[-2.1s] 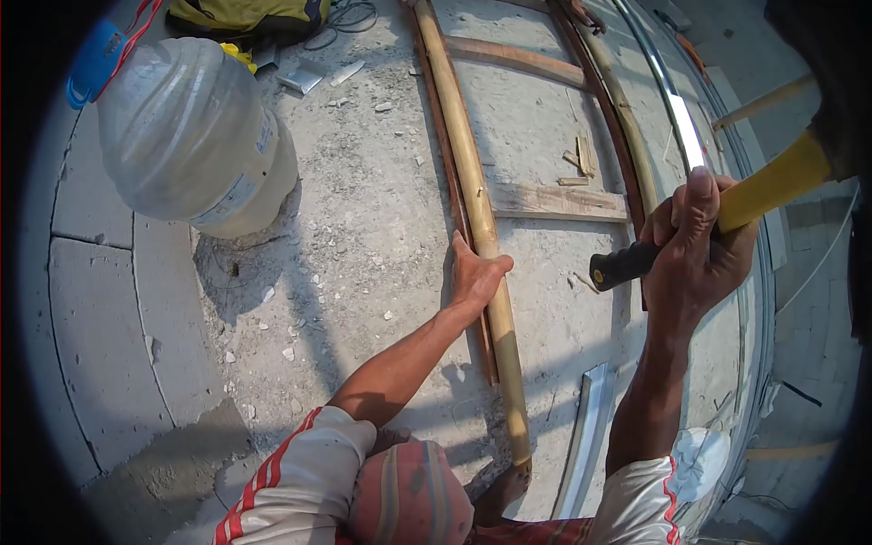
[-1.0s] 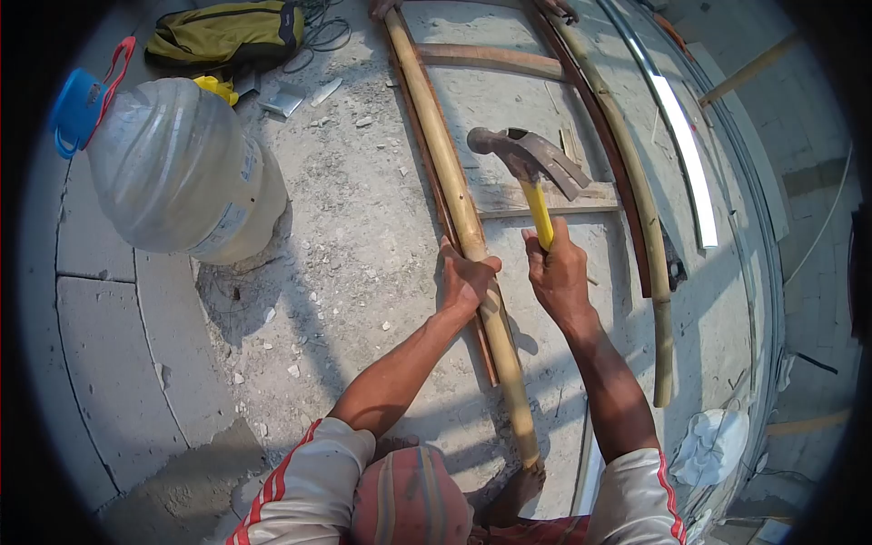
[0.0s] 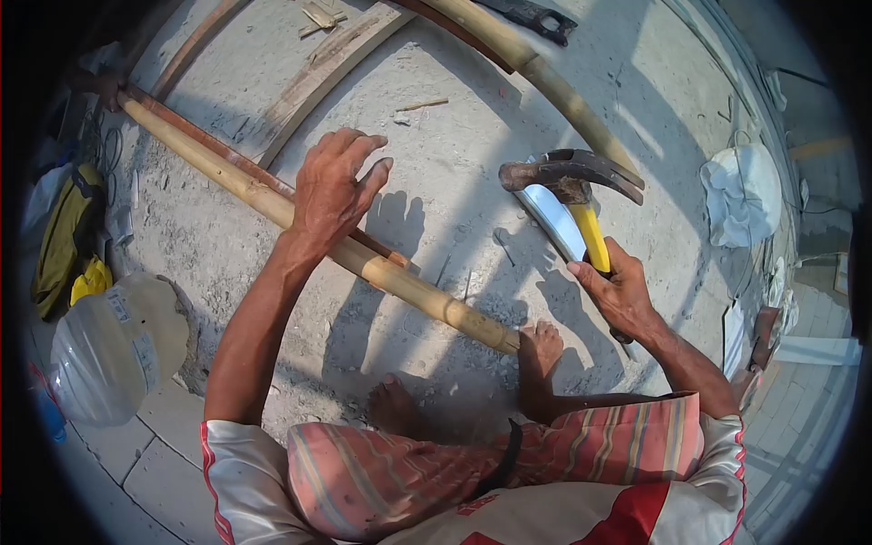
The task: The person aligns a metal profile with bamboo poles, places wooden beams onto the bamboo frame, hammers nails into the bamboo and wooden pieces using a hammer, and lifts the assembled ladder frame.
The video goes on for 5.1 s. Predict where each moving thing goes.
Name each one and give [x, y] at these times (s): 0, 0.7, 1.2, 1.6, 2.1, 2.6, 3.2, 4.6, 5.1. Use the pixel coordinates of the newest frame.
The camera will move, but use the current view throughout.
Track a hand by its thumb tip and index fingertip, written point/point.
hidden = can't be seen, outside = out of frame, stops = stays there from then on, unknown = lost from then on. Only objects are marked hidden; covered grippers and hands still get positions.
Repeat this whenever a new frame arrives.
claw hammer with yellow handle: [583, 218] [606, 252] [603, 239] [679, 286] [707, 251] outside hidden [100, 93] [74, 105]
metal nail: hidden hidden hidden [395, 397] [115, 336] [58, 224] [89, 163] [134, 132] [137, 133]
left hand: [380, 161]/[372, 135] [503, 248]/[504, 245] [456, 206]/[463, 179] [406, 406]/[425, 371] [103, 340]/[111, 323] [48, 215]/[59, 217] [75, 163]/[87, 162] [126, 127]/[133, 129] [131, 129]/[136, 131]
right hand: [574, 270]/[588, 263] [591, 283]/[607, 289] [594, 272]/[610, 283] [683, 335]/[695, 335] [718, 331]/[739, 327] unknown

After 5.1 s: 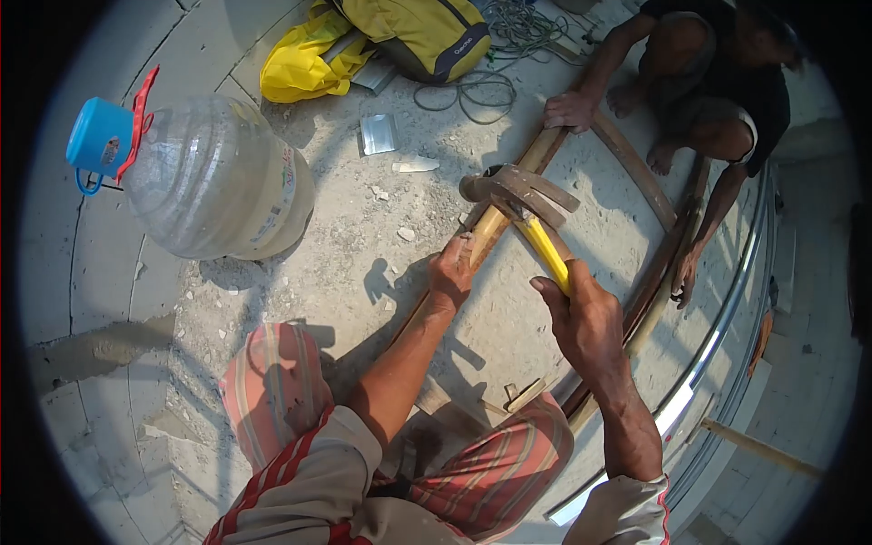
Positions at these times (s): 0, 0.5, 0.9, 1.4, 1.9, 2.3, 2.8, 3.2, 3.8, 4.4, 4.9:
claw hammer with yellow handle: [534, 232] [554, 219] [547, 229] [523, 246] [512, 258] [569, 231] [653, 225] [584, 207] [678, 207] [741, 239] [682, 221]
bamboo pole: [470, 255] [470, 255] [470, 255] [470, 255] [457, 267] stops
left hand: [470, 243]/[468, 240] [470, 243]/[470, 236] [470, 245]/[470, 239] [484, 252]/[467, 231] [467, 293]/[445, 269] [465, 289]/[446, 269] [466, 288]/[446, 270] [464, 289]/[446, 267] [464, 288]/[444, 264] [464, 287]/[443, 273] [466, 288]/[443, 271]
right hand: [537, 287]/[566, 288] [544, 271]/[574, 276] [535, 279]/[564, 283] [522, 294]/[549, 297] [514, 305]/[539, 309] [533, 278]/[561, 280] [559, 247]/[587, 244] [551, 261]/[576, 261] [600, 243]/[616, 250] [642, 247]/[636, 250] [598, 243]/[602, 251]

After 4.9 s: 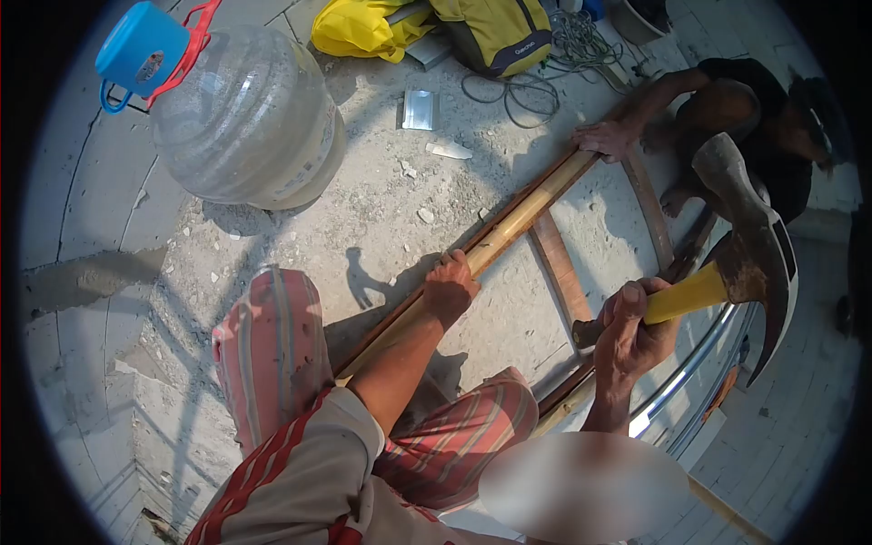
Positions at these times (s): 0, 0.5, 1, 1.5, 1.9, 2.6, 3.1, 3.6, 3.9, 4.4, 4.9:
claw hammer with yellow handle: [699, 289] [660, 272] [595, 268] [592, 269] [542, 284] [596, 310] [566, 404] [475, 457] [454, 472] [415, 461] [382, 474]
bamboo pole: [476, 259] [475, 261] [475, 260] [475, 258] [477, 258] [475, 259] [470, 264] [449, 292] [443, 292] [423, 301] [404, 295]
right hand: [630, 288]/[628, 292] [602, 280]/[613, 290] [557, 292]/[572, 295] [563, 287]/[573, 295] [531, 302]/[544, 303] [569, 325]/[578, 333] [541, 418]/[542, 430] [443, 465]/[444, 472] [423, 482]/[423, 488] [389, 471]/[388, 472] [357, 474]/[351, 472]

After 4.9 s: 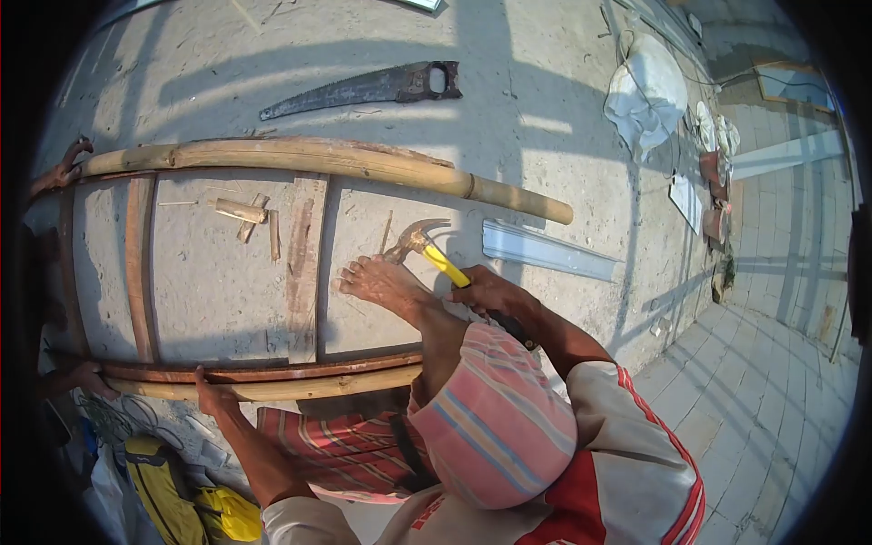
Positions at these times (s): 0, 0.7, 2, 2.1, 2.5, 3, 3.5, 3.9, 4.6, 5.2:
claw hammer with yellow handle: [437, 256] [449, 255] [440, 265] [438, 266] [442, 261] [446, 254] [424, 253] [562, 324] [637, 404] [626, 468]
bamboo pole: [266, 391] [259, 399] [266, 372] [267, 370] [270, 369] [281, 381] [279, 382] [279, 363] stops
left hand: [197, 365]/[205, 371] [196, 365]/[202, 372] [200, 374]/[209, 380] [200, 371]/[209, 379] [203, 372]/[208, 377] [201, 372]/[205, 376] [195, 373]/[201, 388] [257, 518]/[257, 512] outside outside
right hand: [452, 299]/[459, 299] [478, 288]/[482, 271] [359, 284]/[346, 281] [352, 285]/[344, 276] [349, 284]/[352, 265] [370, 284]/[359, 278] [344, 284]/[338, 278] [573, 356]/[577, 334] [649, 438]/[671, 433] [609, 510]/[626, 509]

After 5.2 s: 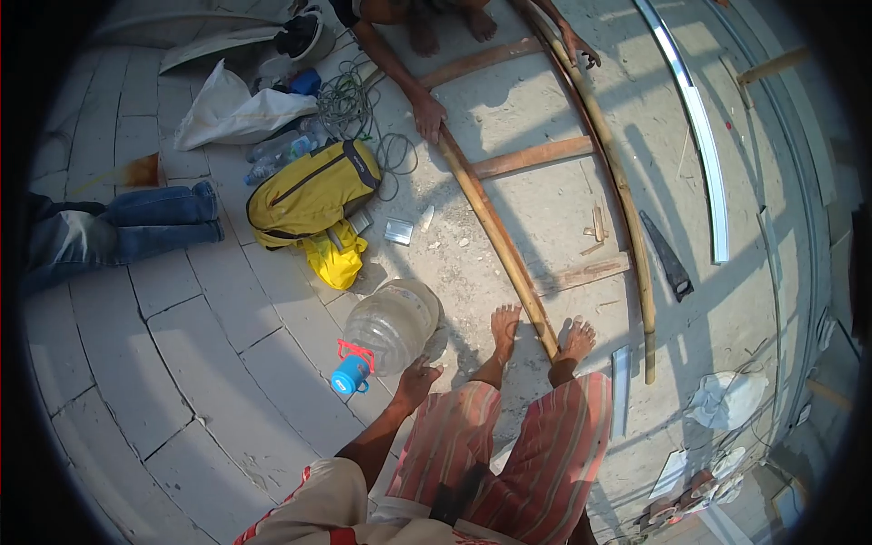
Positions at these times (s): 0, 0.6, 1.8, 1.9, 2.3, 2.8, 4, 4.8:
claw hammer with yellow handle: [586, 464] [547, 488] [528, 483] [530, 484] [536, 483] hidden [622, 459] [653, 264]
metal nail: hidden hidden [582, 377] [582, 377] hidden hidden [457, 287] [395, 224]
left hand: [440, 370]/[428, 359] [422, 381]/[409, 363] [593, 373]/[588, 369] [584, 372]/[578, 368] [574, 379]/[569, 373] [579, 378]/[577, 377] [463, 287]/[462, 279] [390, 217]/[395, 220]
right hand: [567, 472]/[571, 479] [532, 502]/[533, 512] [537, 456]/[534, 458] [548, 439]/[546, 440] [567, 412]/[571, 412] [566, 403]/[568, 406] [579, 491]/[574, 495] [648, 297]/[659, 306]

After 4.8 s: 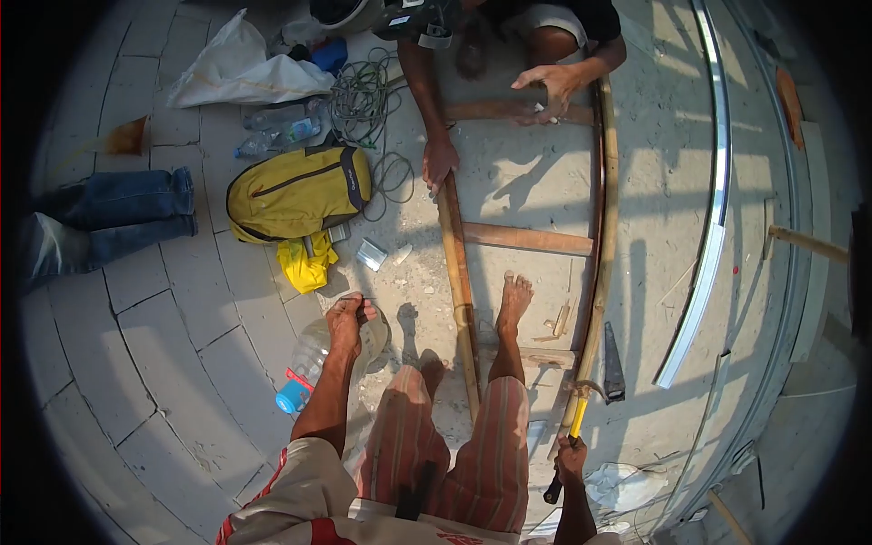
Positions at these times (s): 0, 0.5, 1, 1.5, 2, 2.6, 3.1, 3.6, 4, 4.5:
claw hammer with yellow handle: [580, 409] [564, 392] [538, 320] [515, 214] [471, 176] [443, 174] [445, 174] [454, 172] [450, 173] [454, 190]
metal nail: [360, 305] [393, 255] [397, 214] [422, 180] [421, 176] [425, 176] [429, 182] [415, 184] [420, 190] [426, 205]
left hand: [357, 296]/[361, 296] [381, 248]/[387, 250] [396, 211]/[401, 213] [426, 177]/[429, 178] [428, 175]/[430, 175] [431, 182]/[430, 173] [433, 186]/[431, 185] [419, 183]/[424, 184] [427, 189]/[431, 190] [430, 205]/[433, 204]
right hand: [561, 435]/[567, 444] [544, 421]/[552, 431] [521, 351]/[531, 362] [506, 248]/[518, 257] [472, 210]/[488, 210] [459, 198]/[473, 194] [461, 198]/[475, 194] [465, 198]/[481, 197] [462, 199]/[478, 197] [466, 213]/[483, 211]

